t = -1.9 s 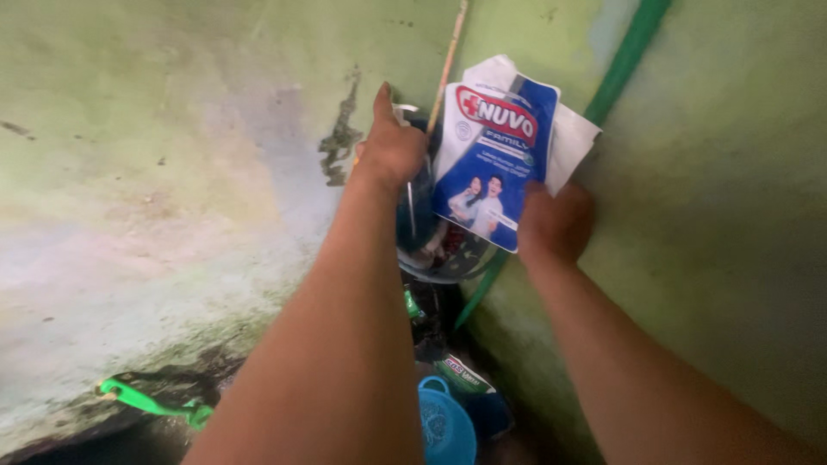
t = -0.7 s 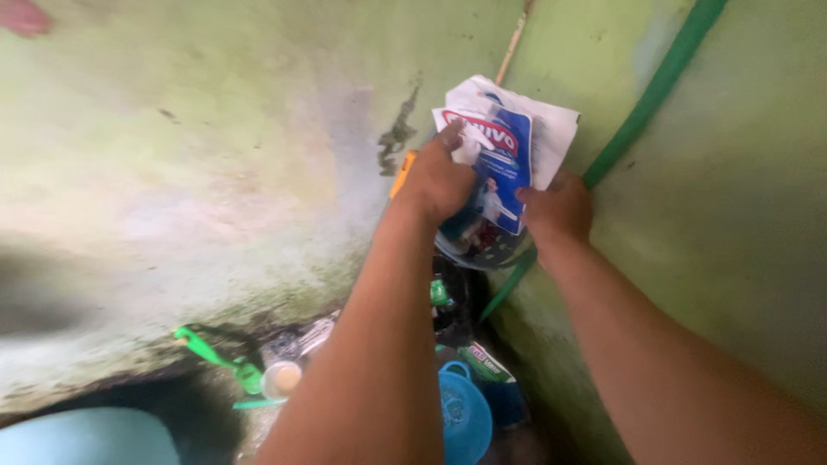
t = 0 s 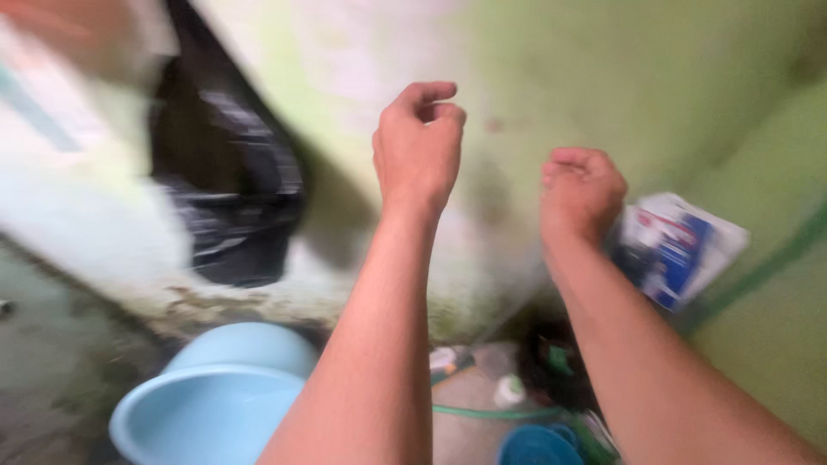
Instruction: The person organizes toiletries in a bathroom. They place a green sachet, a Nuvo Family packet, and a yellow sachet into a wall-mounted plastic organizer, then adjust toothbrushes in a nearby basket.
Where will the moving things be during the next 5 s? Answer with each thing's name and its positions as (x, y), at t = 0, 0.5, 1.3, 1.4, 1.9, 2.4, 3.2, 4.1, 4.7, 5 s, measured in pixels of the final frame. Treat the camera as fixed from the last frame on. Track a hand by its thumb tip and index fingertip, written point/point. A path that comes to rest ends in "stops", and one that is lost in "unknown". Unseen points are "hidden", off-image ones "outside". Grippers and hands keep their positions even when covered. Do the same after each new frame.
black plastic bag: (226, 174) (226, 174) (315, 211) (315, 211) (350, 204) (356, 206) (359, 193) stops
yellow Harmony soap packet: hidden hidden hidden hidden hidden hidden (292, 145) outside outside outside
left hand: (445, 114)/(445, 91) (215, 149)/(190, 119) (218, 212)/(249, 214) (237, 232)/(263, 243) (284, 264)/(297, 263) (256, 271)/(287, 260) (209, 210)/(220, 226) outside outside outside
right hand: (563, 170)/(557, 158) (313, 142)/(299, 121) (314, 257)/(318, 254) (314, 263)/(318, 261) (318, 239)/(319, 242) (324, 222)/(318, 230) (307, 112)/(314, 112) outside outside outside

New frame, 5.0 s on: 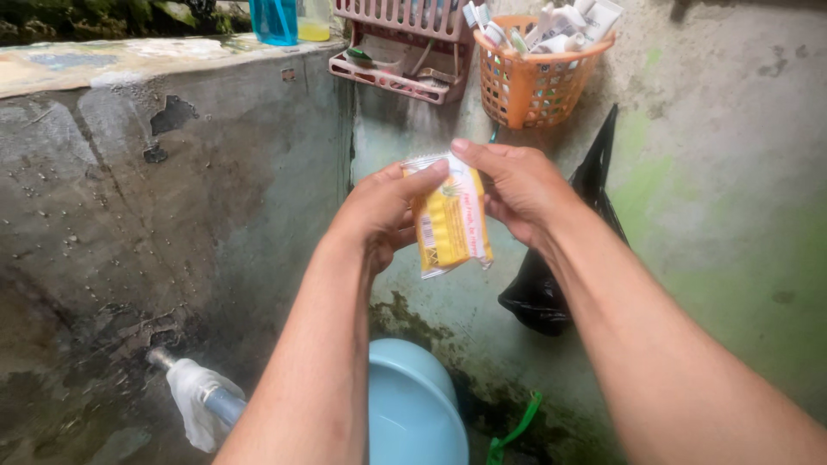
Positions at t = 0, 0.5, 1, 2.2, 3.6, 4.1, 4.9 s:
yellow Harmony soap packet: (448, 213) (379, 145) (409, 135) (370, 22) (378, 34) (380, 30) (424, 32)
left hand: (442, 167)/(443, 169) (346, 104)/(352, 106) (385, 104)/(403, 98) outside outside/(367, 3) outside outside
right hand: (464, 146)/(454, 160) (399, 146)/(384, 158) (459, 107)/(446, 103) outside outside outside outside

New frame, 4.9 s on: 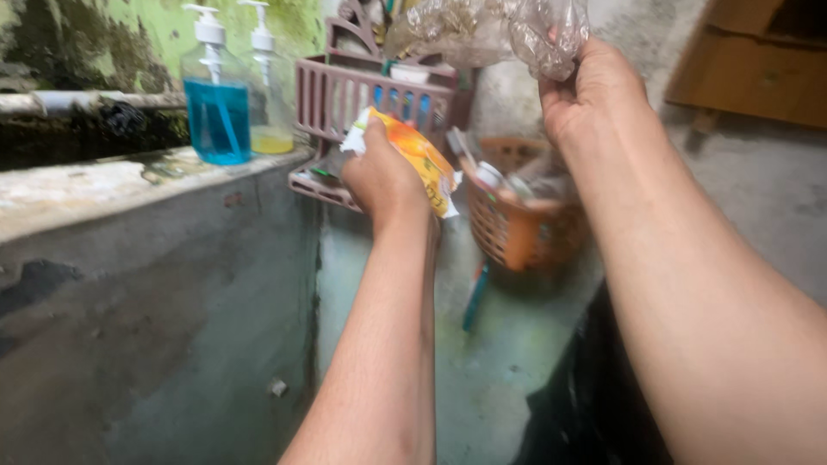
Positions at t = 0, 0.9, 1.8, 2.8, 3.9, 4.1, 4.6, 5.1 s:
yellow Harmony soap packet: (413, 158) outside outside outside (458, 242) (403, 186) (395, 29) (292, 19)
crumpled clear plastic wrapper: (498, 31) outside outside outside hidden hidden hidden hidden
left hand: (371, 116)/(395, 117) outside outside outside (398, 215)/(432, 219) (330, 187)/(360, 176) (310, 122)/(321, 127) (316, 45)/(285, 36)
right hand: (563, 27)/(565, 23) outside outside outside (513, 250)/(488, 223) (440, 173)/(438, 156) (402, 33)/(419, 5) outside/(323, 4)

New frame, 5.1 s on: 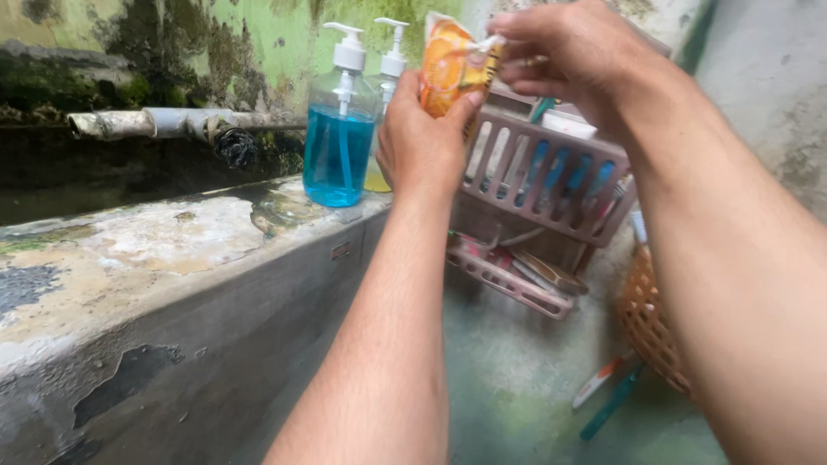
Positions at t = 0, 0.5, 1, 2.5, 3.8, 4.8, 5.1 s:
yellow Harmony soap packet: (456, 65) (420, 73) (436, 76) (441, 74) (464, 92) (443, 89) (442, 52)
green and white torn sachets: hidden hidden hidden (497, 169) (540, 77) (500, 174) (510, 158)
left hand: (479, 100)/(439, 82) (441, 93)/(409, 92) (456, 99)/(422, 97) (462, 88)/(426, 92) (504, 106)/(458, 113) (479, 89)/(424, 116) (467, 73)/(423, 78)
right hand: (506, 38)/(495, 50) (453, 121)/(454, 149) (481, 125)/(482, 146) (468, 109)/(472, 146) (531, 82)/(522, 73) (512, 164)/(506, 167) (506, 169)/(506, 172)

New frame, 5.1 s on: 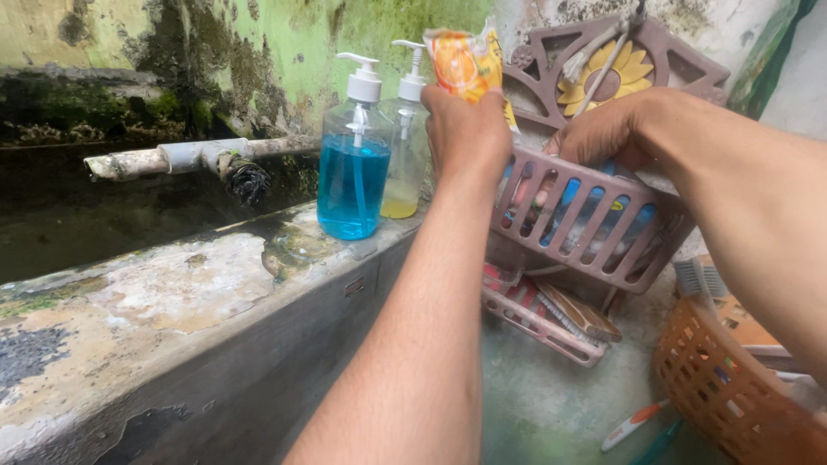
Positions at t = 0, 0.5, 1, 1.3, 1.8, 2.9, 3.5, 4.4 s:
yellow Harmony soap packet: (467, 67) (507, 46) (523, 99) hidden hidden (467, 156) stops
green and white torn sachets: (540, 181) (566, 87) (545, 111) (526, 107) (559, 99) (505, 158) (505, 157) (532, 122)
teal-handled scissors: hidden (597, 132) (591, 105) (587, 89) (580, 61) (565, 129) hidden hidden
left hand: (494, 91)/(445, 95) (517, 77)/(470, 50) (517, 112)/(477, 82) (491, 96)/(469, 83) (494, 88)/(505, 121) (474, 151)/(451, 141) (473, 150)/(454, 140) (498, 113)/(479, 96)
right hand: (536, 195)/(535, 197) (536, 77)/(540, 97) (516, 123)/(535, 123) (516, 133)/(527, 136) (586, 2)/(574, 18) (552, 82)/(545, 112) (538, 138)/(537, 168) unknown

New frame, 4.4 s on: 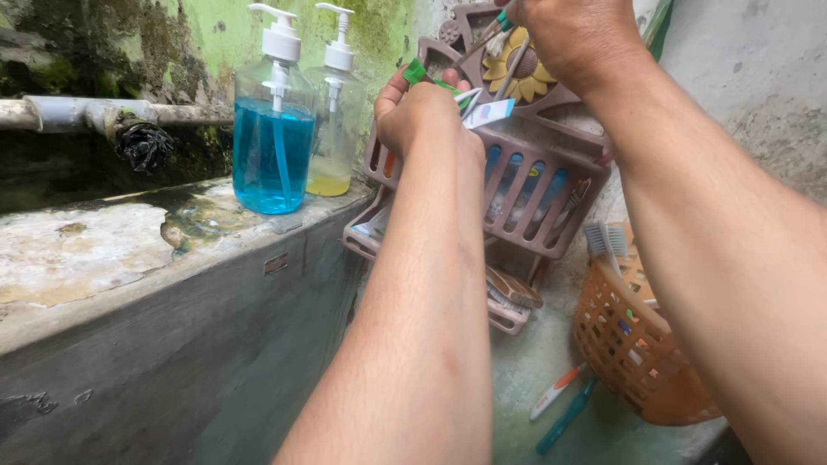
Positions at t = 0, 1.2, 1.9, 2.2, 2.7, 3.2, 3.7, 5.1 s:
green and white torn sachets: (463, 98) (426, 154) (426, 161) (433, 164) (436, 167) (441, 178) (456, 179) (493, 167)
left hand: (429, 88)/(410, 70) (391, 134)/(370, 115) (385, 141)/(377, 124) (397, 145)/(386, 127) (402, 143)/(392, 124) (406, 153)/(397, 133) (422, 156)/(413, 132) (456, 137)/(447, 126)

